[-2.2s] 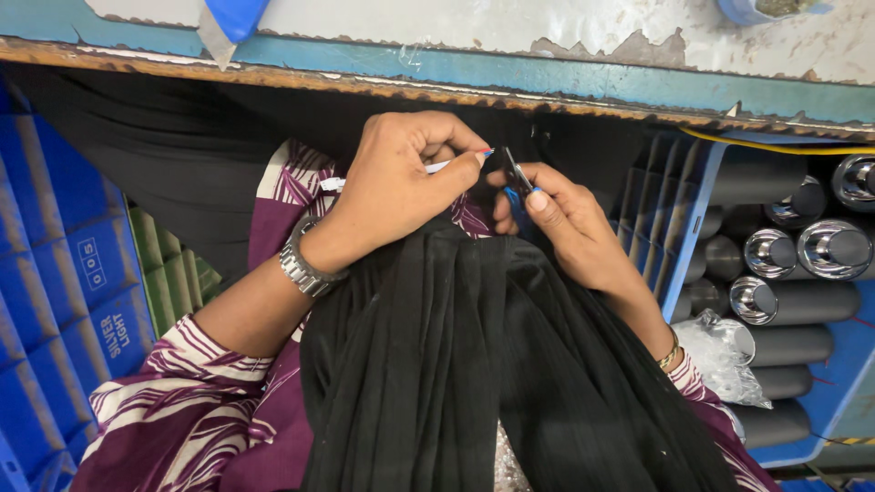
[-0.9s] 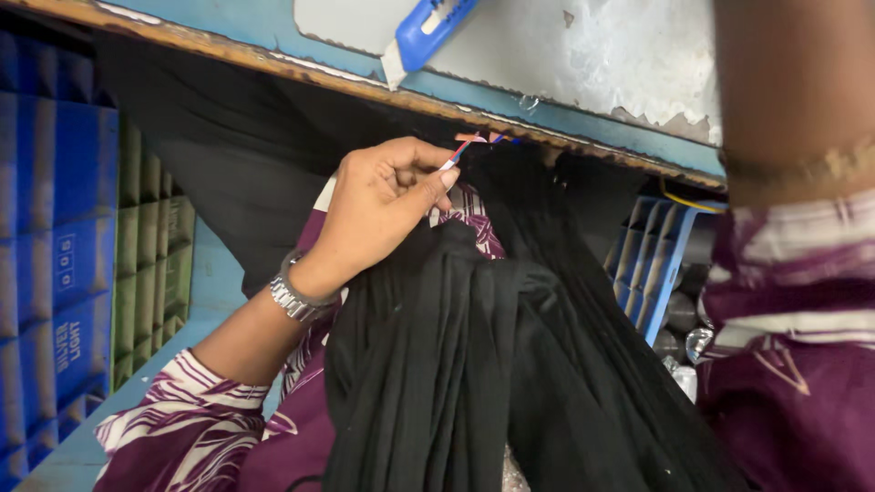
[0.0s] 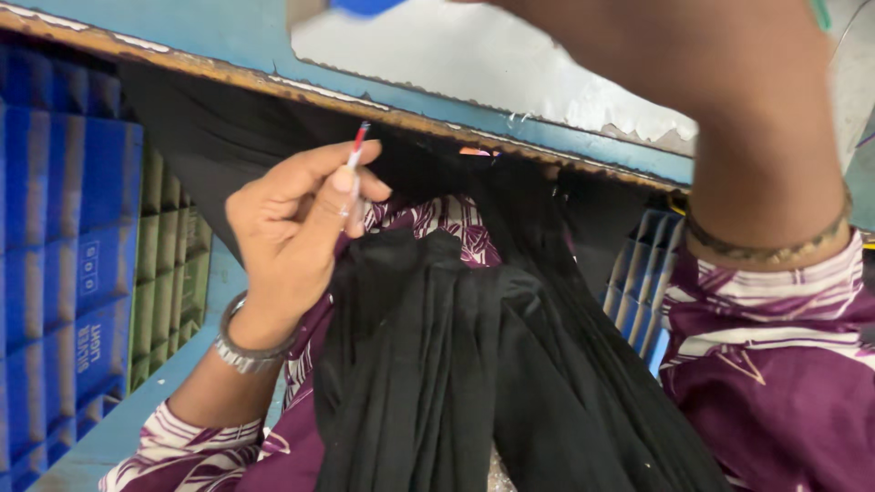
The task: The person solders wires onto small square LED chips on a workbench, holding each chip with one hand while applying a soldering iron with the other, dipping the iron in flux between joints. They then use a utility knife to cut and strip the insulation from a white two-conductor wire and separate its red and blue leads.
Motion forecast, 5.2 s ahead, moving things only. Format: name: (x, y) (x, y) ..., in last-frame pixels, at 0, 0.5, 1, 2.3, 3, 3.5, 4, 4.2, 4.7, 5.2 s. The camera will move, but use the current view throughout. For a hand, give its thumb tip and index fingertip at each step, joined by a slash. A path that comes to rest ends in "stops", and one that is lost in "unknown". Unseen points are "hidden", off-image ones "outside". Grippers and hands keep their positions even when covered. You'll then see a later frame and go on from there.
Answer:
white cable with red and blue leads: (353, 161) (498, 114) (544, 153) (550, 167) (568, 176) (563, 180) (558, 181) (552, 181) (542, 117) (449, 149)
blue utility knife: (545, 140) (650, 196) (585, 225) (584, 227) (583, 225) (574, 227) (569, 231) (565, 232) (582, 186) hidden
left hand: (350, 172)/(368, 146) (493, 131)/(510, 109) (534, 167)/(545, 147) (540, 178)/(553, 158) (548, 186)/(560, 164) (543, 193)/(557, 171) (526, 195)/(548, 172) (527, 195)/(547, 173) (504, 138)/(517, 117) (447, 151)/(460, 144)

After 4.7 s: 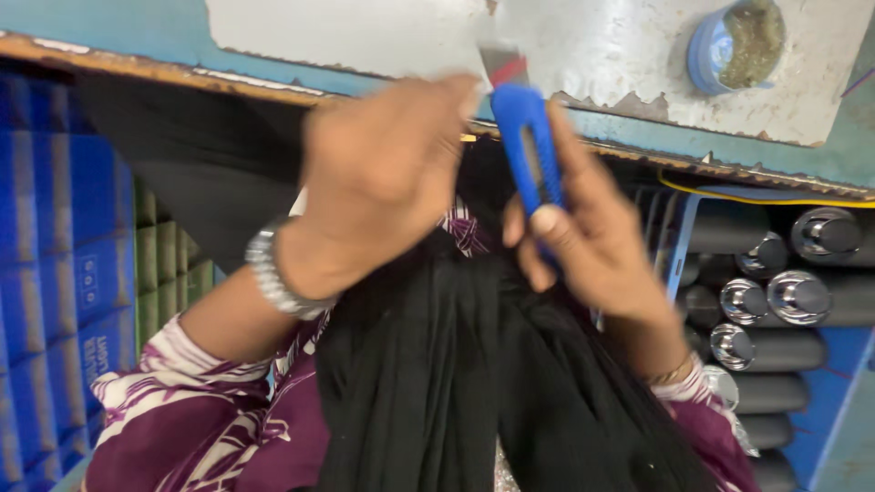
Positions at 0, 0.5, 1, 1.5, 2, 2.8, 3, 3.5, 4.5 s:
white cable with red and blue leads: (483, 86) (394, 130) (609, 224) (619, 255) (565, 243) (561, 274) (532, 217) (502, 209) (512, 204)
left hand: (446, 113)/(456, 88) (389, 132)/(406, 124) (604, 256)/(601, 214) (586, 259)/(593, 250) (559, 279)/(554, 283) (553, 282)/(540, 291) (551, 276)/(529, 277) (550, 275)/(520, 269) (523, 239)/(529, 252)
right hand: (535, 209)/(557, 100) (451, 10)/(470, 7) (621, 216)/(631, 219) (609, 245)/(615, 248) (562, 258)/(568, 256) (551, 260)/(558, 262) (556, 268)/(563, 261) (566, 252)/(568, 251) (533, 238)/(535, 232)

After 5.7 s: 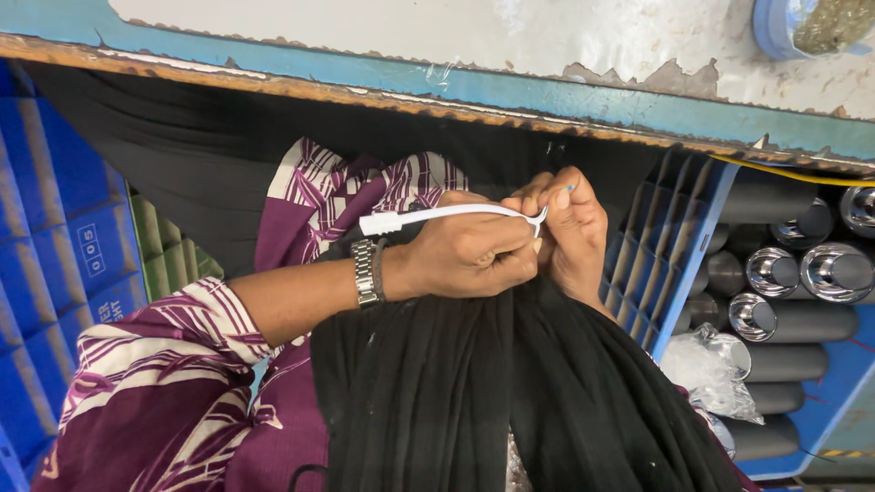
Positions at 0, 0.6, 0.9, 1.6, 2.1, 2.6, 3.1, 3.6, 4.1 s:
white cable with red and blue leads: (481, 209) (487, 162) (522, 202) (498, 203) (504, 211) (594, 231) (720, 193) (721, 201) (698, 324)
left hand: (532, 246)/(503, 252) (524, 215)/(520, 222) (513, 218)/(493, 223) (495, 202)/(469, 217) (499, 204)/(482, 212) (630, 130)/(609, 152) (694, 183)/(710, 162) (690, 241)/(722, 206) (648, 311)/(676, 298)
right hand: (559, 193)/(547, 205) (572, 194)/(544, 181) (539, 200)/(537, 188) (500, 203)/(510, 198) (507, 217)/(522, 218) (592, 199)/(626, 180) (757, 165)/(781, 177) (778, 181)/(785, 190) outside

